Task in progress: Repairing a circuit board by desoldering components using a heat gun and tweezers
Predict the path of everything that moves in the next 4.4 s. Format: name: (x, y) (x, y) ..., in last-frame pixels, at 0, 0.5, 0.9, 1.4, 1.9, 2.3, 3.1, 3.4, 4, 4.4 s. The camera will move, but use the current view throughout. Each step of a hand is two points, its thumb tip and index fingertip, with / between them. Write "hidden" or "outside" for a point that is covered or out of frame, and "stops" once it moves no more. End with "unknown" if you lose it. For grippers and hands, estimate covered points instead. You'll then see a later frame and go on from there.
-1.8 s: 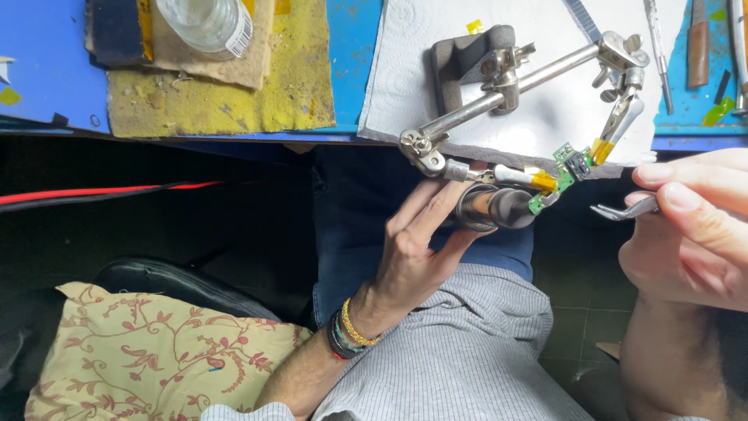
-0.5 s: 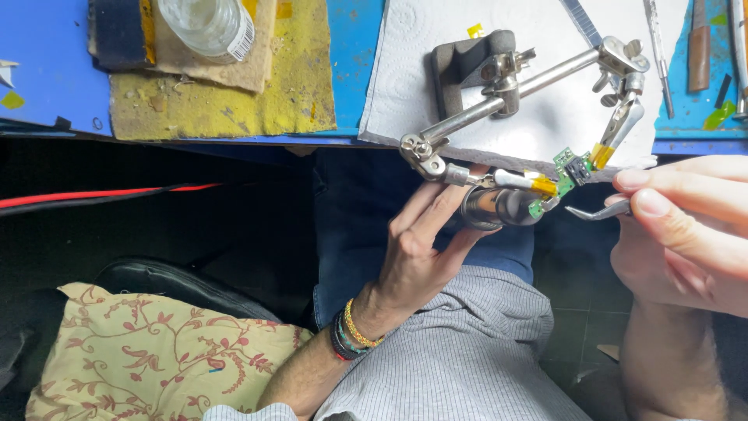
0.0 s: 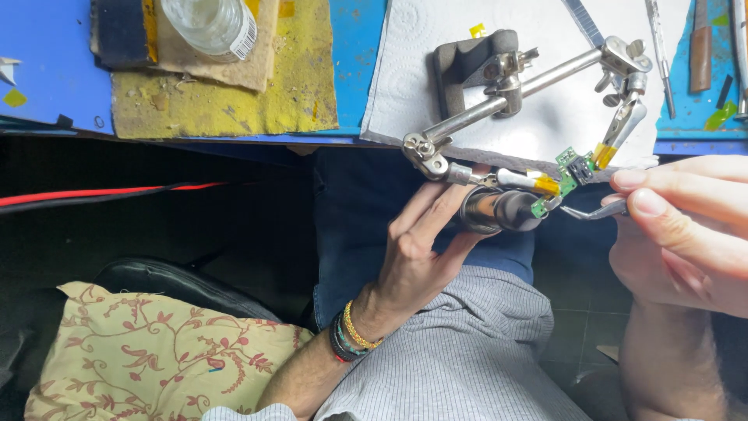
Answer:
curved metal tweezers: (615, 208) (609, 207) (608, 205) (609, 205) (616, 210) (643, 204) (612, 206) stops
right hand: (635, 208)/(647, 201) (628, 209)/(640, 201) (636, 214)/(643, 201) (634, 215)/(646, 202) (643, 198)/(652, 203) (661, 195)/(674, 202) (640, 201)/(646, 198) (638, 200)/(645, 199) (642, 205)/(643, 201) (641, 197)/(646, 200)

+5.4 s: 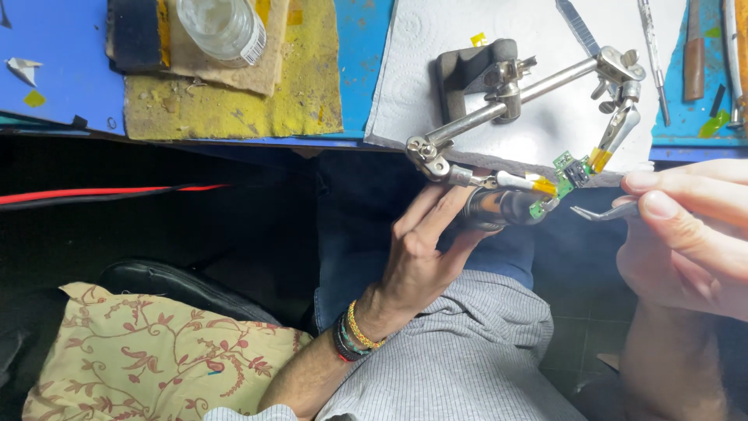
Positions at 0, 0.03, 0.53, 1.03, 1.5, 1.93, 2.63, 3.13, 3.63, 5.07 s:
hot air gun: (491, 207) (492, 206) (494, 206) (491, 208) (491, 209) (494, 207) (493, 205) (490, 205) (494, 205) (380, 292)
curved metal tweezers: (625, 209) (624, 210) (613, 211) (609, 205) (610, 206) (626, 211) (642, 206) (619, 212) (609, 205) hidden
left hand: (490, 225)/(477, 188) (491, 225)/(478, 189) (495, 224)/(482, 181) (491, 225)/(478, 186) (490, 225)/(475, 186) (493, 225)/(479, 183) (494, 226)/(474, 186) (493, 224)/(478, 182) (497, 225)/(480, 178) (411, 298)/(378, 274)
right hand: (650, 199)/(659, 209) (651, 198)/(657, 209) (640, 208)/(644, 204) (635, 211)/(640, 203) (640, 215)/(641, 205) (643, 193)/(656, 206) (655, 207)/(674, 202) (642, 198)/(649, 209) (641, 197)/(640, 201) unknown

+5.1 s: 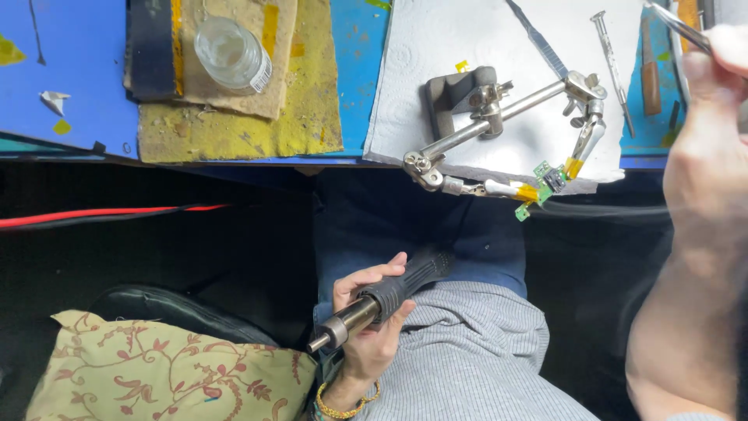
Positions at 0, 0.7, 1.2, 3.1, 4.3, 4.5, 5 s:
hot air gun: (380, 299) (394, 297) (385, 284) hidden hidden hidden hidden
curved metal tweezers: hidden (647, 56) (616, 58) stops
left hand: (410, 304)/(378, 281) (422, 304)/(390, 278) (419, 294)/(379, 261) (452, 192)/(459, 199) (464, 177)/(470, 173) (463, 179)/(473, 173) (461, 165)/(473, 161)

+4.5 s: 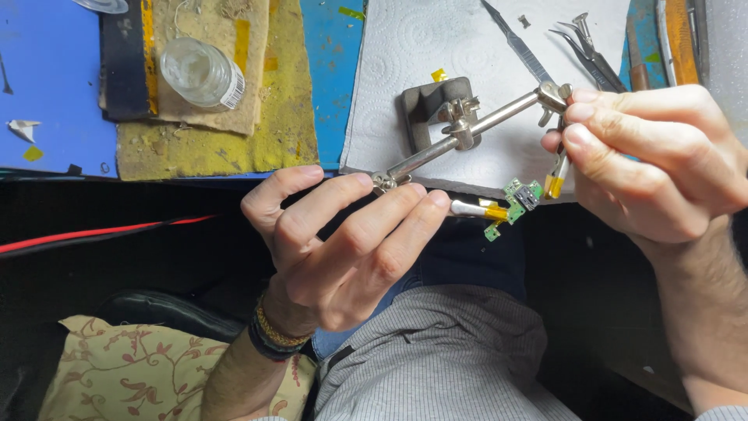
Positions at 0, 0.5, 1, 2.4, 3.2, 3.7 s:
small green circuit board: (517, 205) (517, 205) (517, 205) (499, 210) (578, 172) hidden
helping-hands clamp stand: (460, 132) (459, 134) (447, 135) (442, 141) (446, 137) (450, 139)
left hand: (430, 209)/(441, 202) (429, 194)/(440, 191) (423, 215)/(440, 197) (419, 209)/(428, 216) (420, 191)/(418, 214) (416, 215)/(438, 199)
right hand: (557, 117)/(571, 137) (565, 116)/(575, 141) (577, 198)/(570, 133) (520, 210)/(518, 180) (596, 178)/(593, 149) (608, 84)/(624, 79)

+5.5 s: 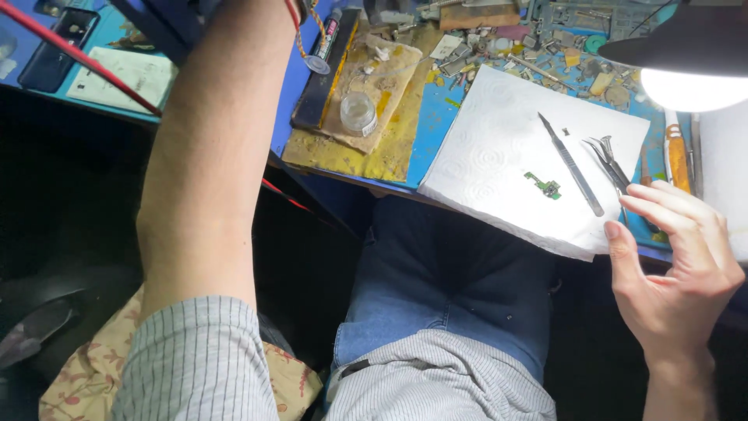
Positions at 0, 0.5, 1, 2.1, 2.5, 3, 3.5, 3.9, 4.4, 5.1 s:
curved metal tweezers: (615, 174) (615, 174) hidden hidden hidden hidden hidden (556, 359) (535, 348) (531, 340)
right hand: (619, 212)/(630, 199) (622, 225)/(634, 213) (584, 318)/(578, 315) (513, 320)/(515, 317) (520, 323)/(525, 310) unknown

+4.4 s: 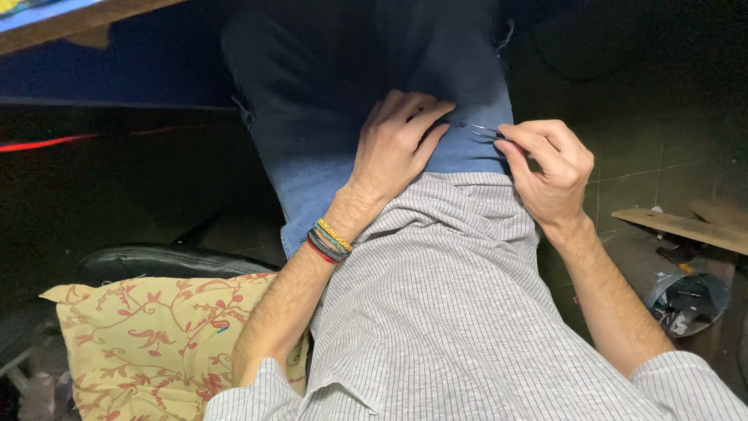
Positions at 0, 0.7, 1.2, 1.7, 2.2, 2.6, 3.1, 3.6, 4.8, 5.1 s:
curved metal tweezers: (496, 133) (487, 126) (483, 127) (475, 136) (472, 134) (470, 136) (493, 122) outside outside outside
tiny metal connector: (463, 124) (463, 124) (463, 124) (463, 124) (463, 124) (445, 136) (460, 122) outside outside outside
left hand: (447, 125)/(451, 106) (434, 118)/(443, 106) (433, 118)/(442, 108) (423, 120)/(431, 110) (423, 122)/(432, 112) (421, 122)/(430, 109) (414, 116)/(421, 104) (381, 102)/(387, 91) outside outside
right hand: (498, 134)/(500, 123) (498, 125)/(494, 119) (497, 126)/(492, 122) (491, 137)/(485, 132) (484, 130)/(480, 129) (484, 132)/(480, 130) (503, 117)/(503, 115) outside outside outside

